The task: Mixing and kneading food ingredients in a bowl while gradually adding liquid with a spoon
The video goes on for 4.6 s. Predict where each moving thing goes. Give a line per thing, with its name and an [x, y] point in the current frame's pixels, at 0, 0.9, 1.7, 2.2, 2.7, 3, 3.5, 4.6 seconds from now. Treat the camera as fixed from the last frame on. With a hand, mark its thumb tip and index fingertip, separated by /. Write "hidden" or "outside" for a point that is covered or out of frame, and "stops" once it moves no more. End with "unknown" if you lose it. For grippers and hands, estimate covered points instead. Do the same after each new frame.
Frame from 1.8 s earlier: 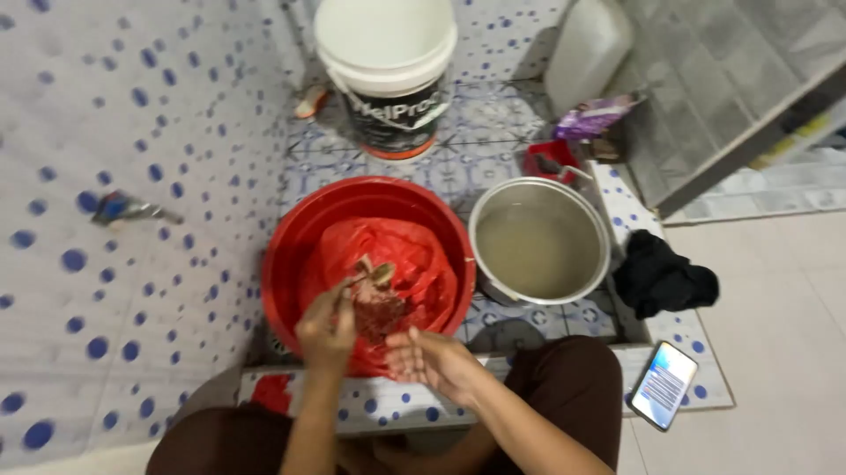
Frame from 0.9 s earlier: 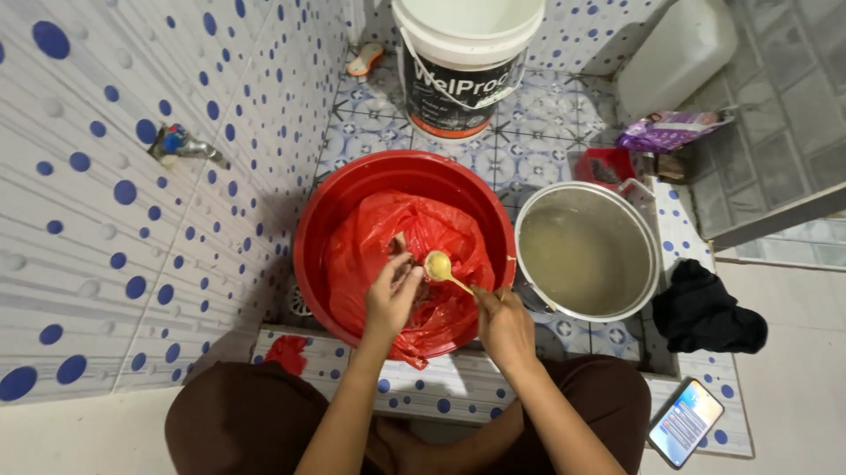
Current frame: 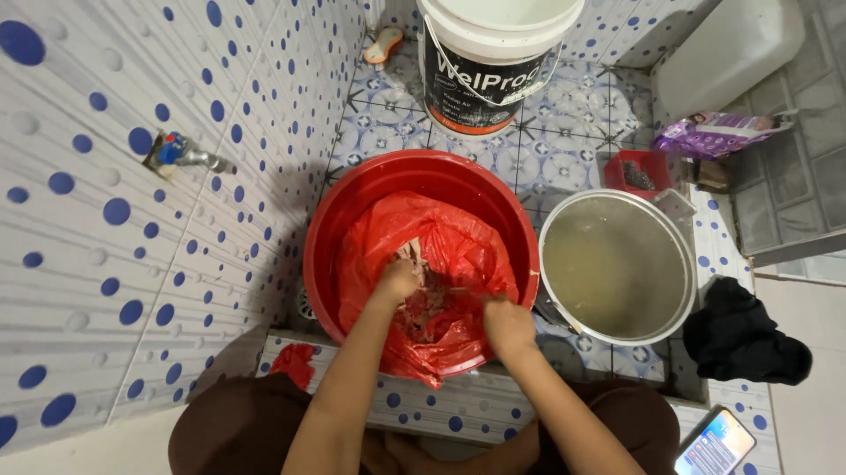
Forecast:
gold spoon: [469, 293] [476, 293] [476, 269] [486, 279] [480, 272] [488, 293] [482, 292] [545, 307]
beige meat dough: [419, 284] [419, 284] [419, 284] [419, 284] [419, 284] [419, 284] [430, 268] [433, 268]
left hand: [420, 277]/[414, 274] [447, 249]/[426, 248] [480, 212]/[477, 218] [467, 240]/[473, 242] [459, 302]/[457, 295] [457, 328]/[465, 325] [433, 270]/[441, 264] [422, 296]/[444, 271]
right hand: [497, 312]/[490, 313] [502, 321]/[493, 299] [496, 290]/[489, 276] [519, 300]/[516, 303] [505, 296]/[496, 285] [513, 314]/[509, 317] [518, 323]/[498, 305] [591, 350]/[569, 320]

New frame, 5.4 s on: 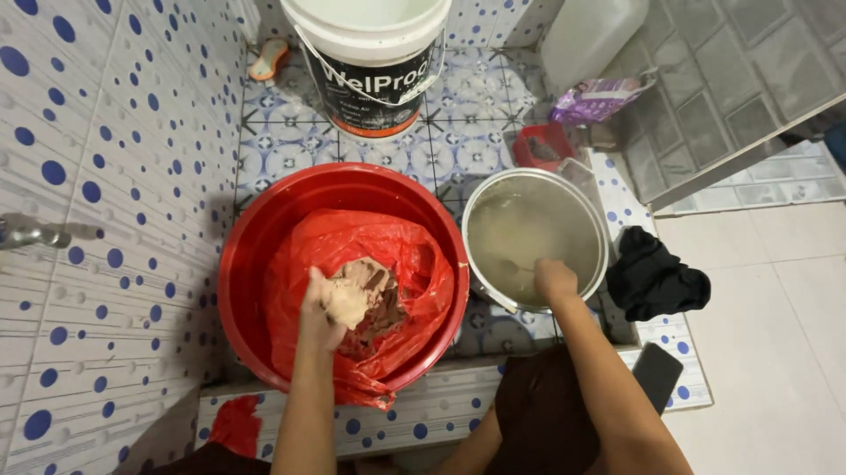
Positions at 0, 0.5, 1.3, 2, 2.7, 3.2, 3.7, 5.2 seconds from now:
gold spoon: [521, 269] [547, 259] [558, 261] [588, 259] [554, 257] [546, 255] [531, 258] [377, 276]
beige meat dough: [350, 302] [339, 302] [334, 307] [317, 305] [302, 299] [278, 302] [298, 301] [287, 311]
left hand: [312, 279]/[343, 280] [363, 286]/[351, 277] [371, 278]/[359, 276] [370, 275]/[359, 267] [374, 274]/[367, 259] [385, 277]/[365, 283] [388, 277]/[385, 266] [386, 288]/[367, 282]
right hand: [543, 277]/[540, 278] [570, 286]/[568, 284] [575, 292]/[572, 286] [599, 296]/[594, 299] [569, 293]/[567, 300] [561, 292]/[559, 299] [546, 295]/[546, 301] [422, 303]/[414, 299]

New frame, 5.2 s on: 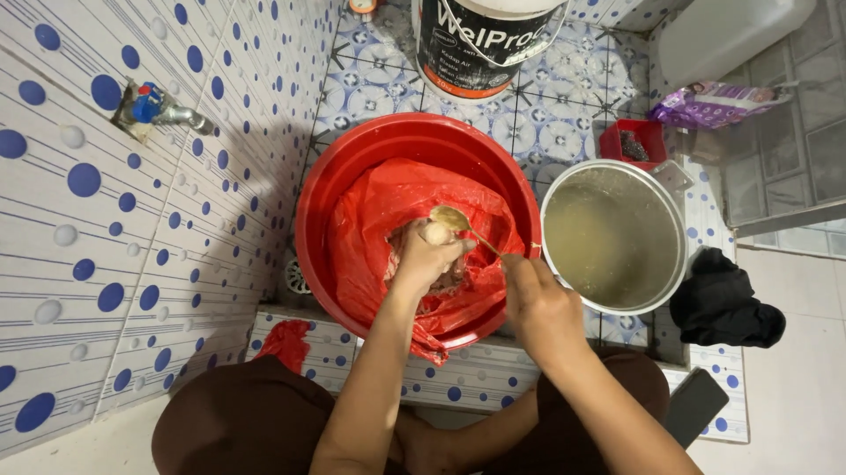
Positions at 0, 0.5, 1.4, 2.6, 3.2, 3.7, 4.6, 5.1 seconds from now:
gold spoon: [471, 232] [484, 265] [583, 249] [653, 266] [653, 266] [657, 279] [648, 281] [649, 280]
beige meat dough: [435, 243] [422, 246] [428, 243] [420, 241] [426, 252] [440, 253] stops
left hand: [468, 248]/[449, 236] [459, 247]/[460, 244] [432, 258]/[435, 263] [411, 272]/[426, 241] [430, 289]/[431, 271] [441, 218]/[451, 234] [422, 211]/[435, 243] [468, 250]/[453, 248]
right hand: [511, 270]/[504, 265] [515, 288]/[512, 284] [603, 264]/[600, 261] [651, 299]/[651, 296] [649, 300]/[653, 294] [653, 313]/[654, 307] [645, 315]/[645, 309] [645, 315]/[647, 309]

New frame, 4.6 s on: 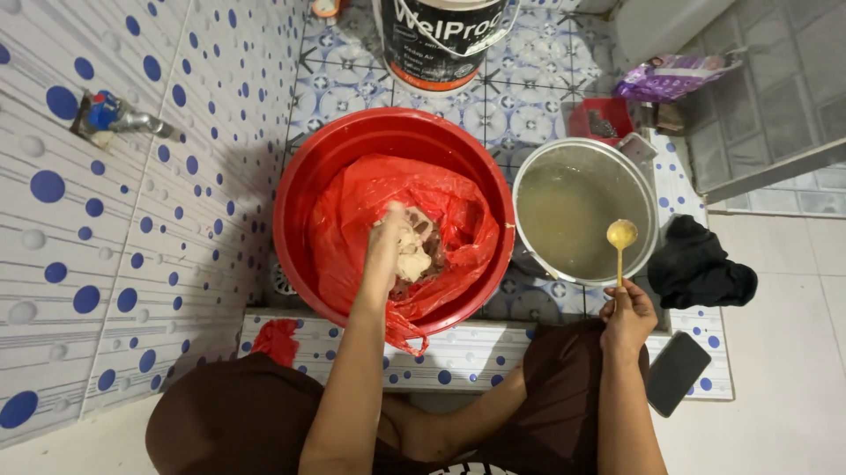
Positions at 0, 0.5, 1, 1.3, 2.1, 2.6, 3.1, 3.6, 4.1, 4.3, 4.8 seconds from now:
gold spoon: [620, 255] [621, 254] [620, 254] [620, 254] [617, 254] [618, 254] [619, 254] [620, 238] [482, 224] [448, 227] [445, 251]
left hand: [390, 204]/[407, 234] [436, 237]/[422, 237] [432, 230]/[432, 235] [438, 239]/[433, 232] [439, 232]/[435, 218] [437, 234]/[431, 236] [441, 237]/[434, 227] [423, 217]/[422, 235] [443, 244]/[433, 234] [441, 240]/[425, 237] [422, 243]/[420, 229]
right hand: [620, 287]/[620, 282] [620, 287]/[621, 281] [621, 288]/[622, 282] [619, 287]/[621, 281] [618, 288]/[619, 282] [618, 287]/[619, 281] [619, 288]/[620, 282] [626, 276]/[625, 269] [512, 259]/[506, 250] [483, 260]/[476, 252] [471, 279]/[461, 270]

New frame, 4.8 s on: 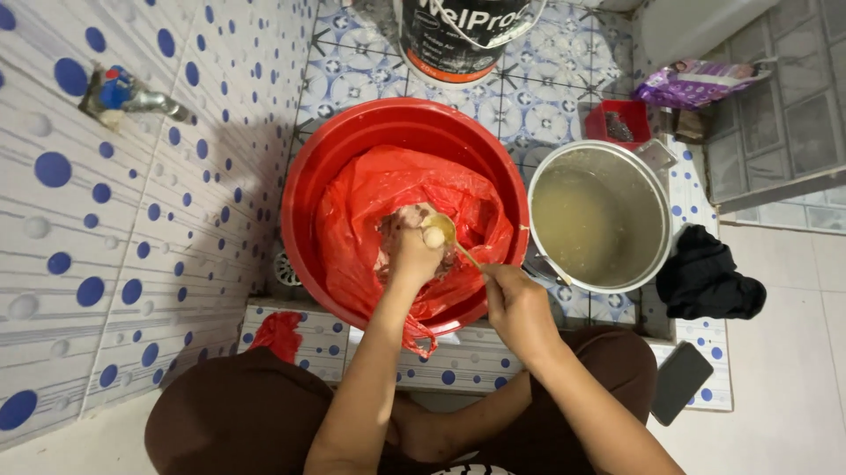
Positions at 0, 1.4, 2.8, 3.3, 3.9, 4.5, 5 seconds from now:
gold spoon: [460, 248] [591, 226] [627, 247] [635, 258] [627, 257] stops
left hand: [434, 237]/[431, 222] [428, 236]/[420, 237] [435, 233]/[439, 233] [432, 204]/[426, 192] [419, 184]/[441, 226] [456, 230]/[445, 227] [468, 229]/[462, 218]
right hand: [486, 278]/[476, 268] [612, 244]/[610, 242] [635, 278]/[632, 272] [641, 292]/[639, 285] [631, 290]/[631, 283] stops

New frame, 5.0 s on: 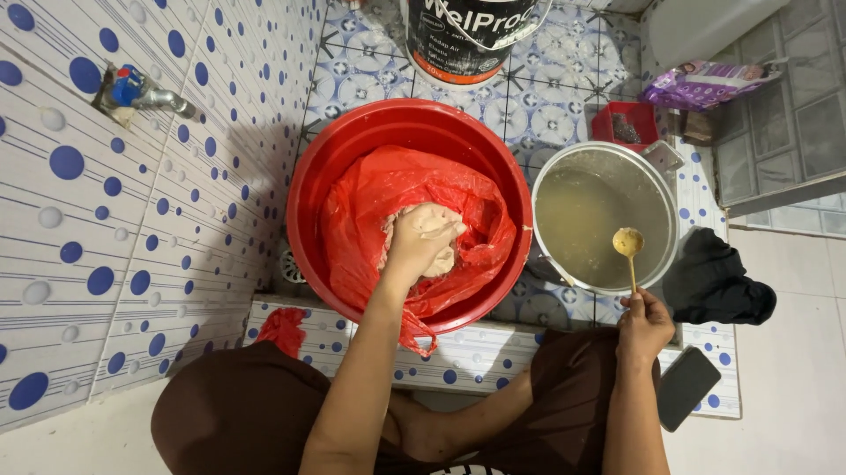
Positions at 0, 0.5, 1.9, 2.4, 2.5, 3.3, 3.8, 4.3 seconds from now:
gold spoon: [631, 261] [630, 261] [634, 260] [619, 231] [597, 224] [471, 228] [472, 252] [578, 230]
left hand: [470, 232]/[464, 221] [460, 231]/[447, 235] [460, 230]/[453, 218] [454, 227]/[443, 244] [463, 222]/[448, 254] [471, 234]/[450, 236] [448, 251]/[445, 241] [441, 246]/[442, 244]
right hand: [637, 296]/[636, 289] [636, 296]/[635, 289] [640, 295]/[640, 288] [636, 272]/[632, 264] [622, 269]/[617, 259] [509, 267]/[499, 257] [499, 281]/[492, 275] [605, 254]/[601, 251]

